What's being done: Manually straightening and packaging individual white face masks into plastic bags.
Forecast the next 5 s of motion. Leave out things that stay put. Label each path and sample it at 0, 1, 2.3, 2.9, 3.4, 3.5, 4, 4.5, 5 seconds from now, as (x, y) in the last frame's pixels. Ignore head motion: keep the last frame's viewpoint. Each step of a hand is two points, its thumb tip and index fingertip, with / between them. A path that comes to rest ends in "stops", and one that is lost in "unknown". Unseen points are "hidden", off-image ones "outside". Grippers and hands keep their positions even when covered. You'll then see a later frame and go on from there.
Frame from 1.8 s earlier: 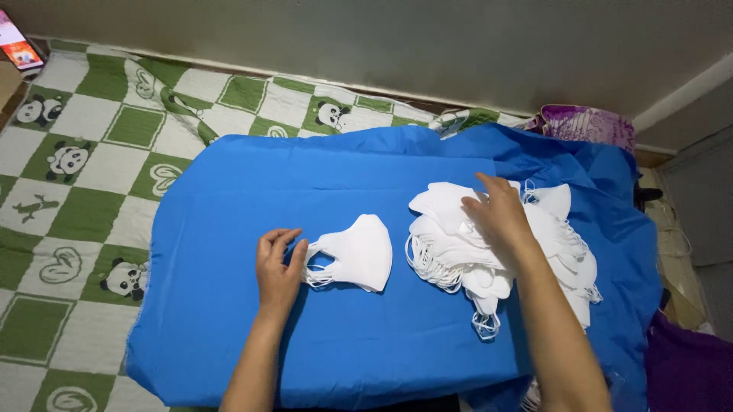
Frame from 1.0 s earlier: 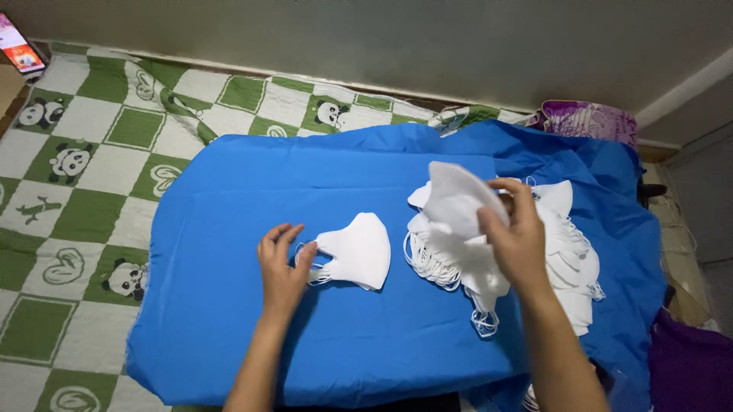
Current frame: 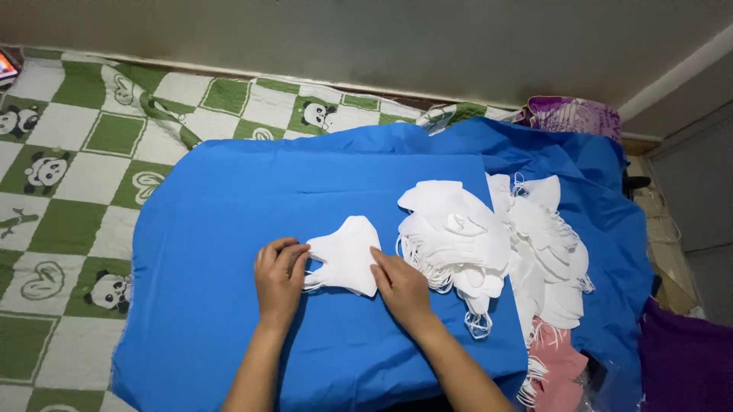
white face mask: hidden hidden hidden (500, 236) (523, 239) (491, 263) (375, 326) (346, 303) (339, 297)
left hand: (307, 254)/(307, 248) (306, 256)/(302, 247) (304, 252)/(305, 247) (305, 253)/(303, 246) (302, 254)/(291, 239) (305, 257)/(289, 235) (311, 267)/(351, 260) (331, 295)/(332, 292) (326, 287)/(328, 285)
right hand: (375, 265)/(374, 244) (465, 205)/(483, 179) (497, 246)/(476, 223) (489, 239)/(480, 230) (554, 229)/(556, 221) (532, 238)/(529, 226) (429, 373)/(417, 366) (375, 298)/(381, 255) (357, 286)/(351, 251)

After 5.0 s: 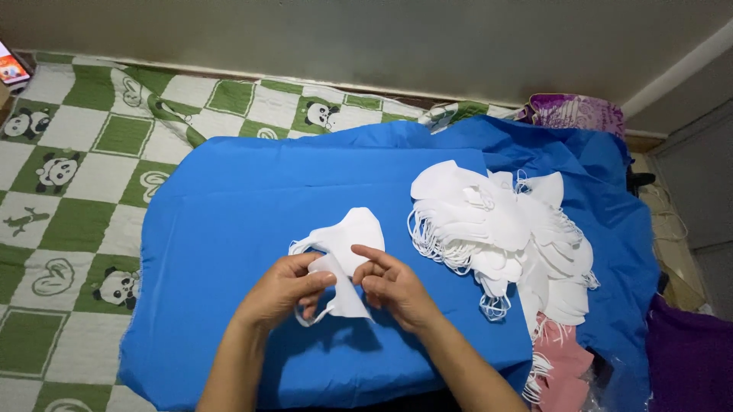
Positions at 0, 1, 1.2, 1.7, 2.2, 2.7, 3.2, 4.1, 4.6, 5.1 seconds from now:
white face mask: (344, 286) (356, 246) (362, 244) (362, 244) (362, 244) (362, 244) (362, 244) hidden hidden hidden
white face mask: hidden hidden hidden (512, 270) (542, 270) (534, 233) (439, 319) (359, 243) stops
left hand: (331, 280)/(333, 278) (315, 258)/(313, 239) (318, 255)/(308, 234) (307, 251)/(302, 236) (304, 248)/(297, 232) (325, 252)/(311, 225) (374, 266)/(406, 255) (319, 242)/(316, 232) (316, 250)/(316, 237) (314, 250)/(307, 236)
right hand: (361, 279)/(355, 246) (379, 254)/(394, 251) (463, 277)/(467, 270) (528, 274)/(532, 266) (585, 285)/(603, 272) (571, 242)/(602, 208) (482, 293)/(473, 268) (391, 257)/(383, 239) (390, 270)/(386, 246) (423, 298)/(426, 273)

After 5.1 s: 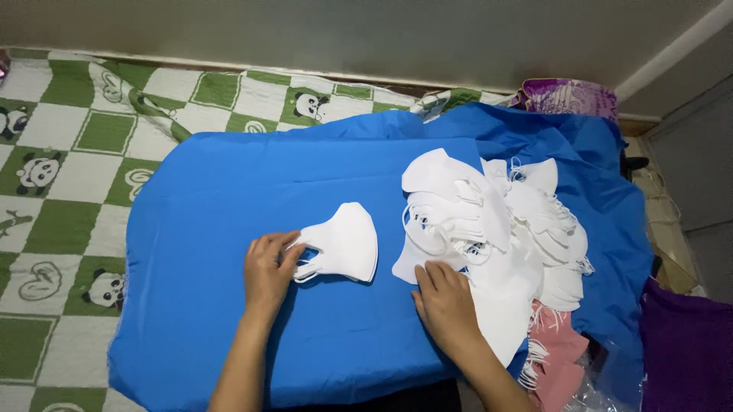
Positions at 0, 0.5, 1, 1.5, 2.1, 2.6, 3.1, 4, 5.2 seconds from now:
white face mask: (421, 261) (434, 261) (348, 246) (343, 246) (348, 248) (348, 248) (348, 248) (348, 248) hidden
white face mask: (502, 318) (502, 318) (502, 318) (502, 318) (502, 318) (482, 320) (485, 322) (503, 329) (329, 242)
left hand: (303, 249)/(296, 235) (314, 261)/(303, 234) (315, 251)/(305, 238) (299, 244)/(300, 235) (301, 248)/(297, 231) stops
right hand: (415, 294)/(417, 268) (437, 285)/(437, 271) (380, 235)/(381, 213) (368, 235)/(366, 219) (439, 294)/(442, 267) (478, 333)/(512, 299) (484, 333)/(514, 316) (539, 334)/(548, 320) (365, 254)/(362, 235)

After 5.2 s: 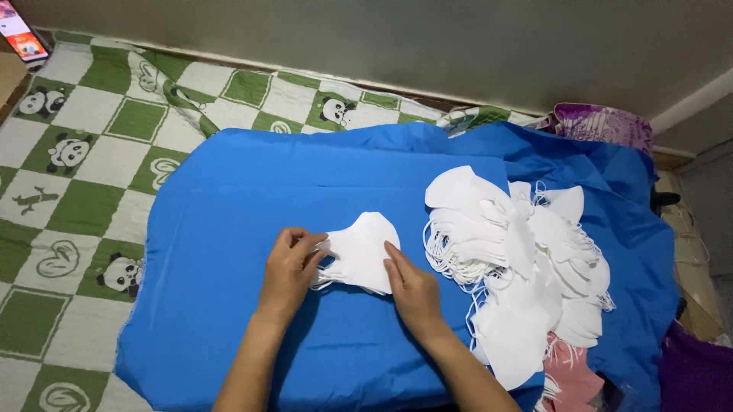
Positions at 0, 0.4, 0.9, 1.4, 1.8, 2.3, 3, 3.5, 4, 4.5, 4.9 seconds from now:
white face mask: (511, 341) (511, 341) (511, 341) (507, 342) (499, 335) (392, 308) (371, 249) (371, 251) (382, 249) stops
left hand: (322, 252)/(326, 238) (320, 254)/(321, 238) (326, 249)/(315, 232) (325, 244)/(315, 230) (340, 258)/(328, 229) (362, 285)/(364, 279) (323, 250)/(322, 230) (327, 254)/(328, 232) (328, 250)/(323, 232) (328, 250)/(323, 233) (344, 253)/(334, 224)
right hand: (388, 263)/(387, 243) (385, 279)/(391, 249) (526, 342)/(573, 329) (533, 340)/(551, 340) (534, 330)/(542, 322) (423, 315)/(437, 268) (395, 244)/(388, 228) (397, 249)/(392, 227) (537, 314)/(568, 296) (567, 321)/(575, 316) (578, 317)/(586, 311)

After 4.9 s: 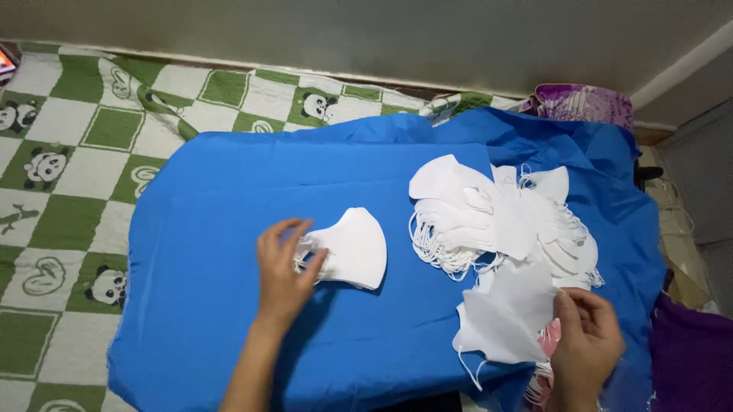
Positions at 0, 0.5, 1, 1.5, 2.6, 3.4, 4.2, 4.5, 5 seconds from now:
white face mask: (518, 300) (474, 303) (436, 298) (359, 250) stops
white face mask: (490, 341) (490, 341) (490, 341) (490, 341) (490, 341) (490, 341) (465, 320) (454, 311) (401, 322)
left hand: (326, 252)/(313, 224) (433, 313)/(420, 246) (368, 286)/(366, 279) (290, 260)/(297, 257) (303, 257)/(306, 238) (315, 261)/(306, 236) (325, 273)/(311, 236) (414, 383)/(416, 304) (375, 315)/(381, 319)
right hand: (561, 299)/(569, 292) (517, 286)/(522, 274) (474, 289)/(474, 282) (388, 292)/(385, 286) (376, 287)/(378, 282) (511, 387)/(521, 381) outside (452, 348)/(449, 335) (437, 367)/(428, 351)

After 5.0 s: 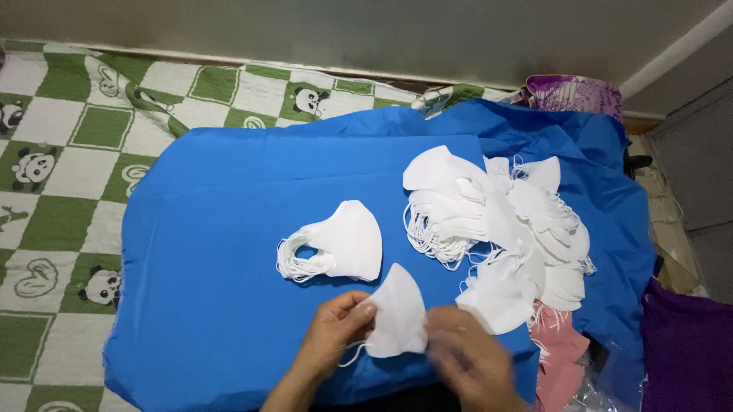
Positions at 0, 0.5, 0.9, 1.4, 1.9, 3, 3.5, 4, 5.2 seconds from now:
white face mask: (396, 312) (393, 315) (354, 250) (343, 240) (352, 239) (356, 237) (356, 237) (356, 237) hidden
white face mask: (500, 298) (500, 298) (500, 298) (500, 298) (500, 298) (500, 304) (453, 288) (394, 304) (349, 236)
left hand: (371, 307)/(377, 311) (337, 330)/(343, 322) (313, 289)/(300, 272) (301, 265)/(303, 265) (344, 296)/(335, 218) (327, 264)/(311, 238) (330, 286)/(357, 260) (367, 310)/(376, 298) (306, 251)/(297, 218)
right hand: (432, 355)/(423, 340) (424, 308)/(414, 302) (391, 268)/(378, 261) (362, 259)/(358, 241) (362, 297)/(370, 241) (502, 325)/(534, 311) (439, 333)/(443, 322) (414, 319)/(420, 261) (371, 239)/(384, 213)

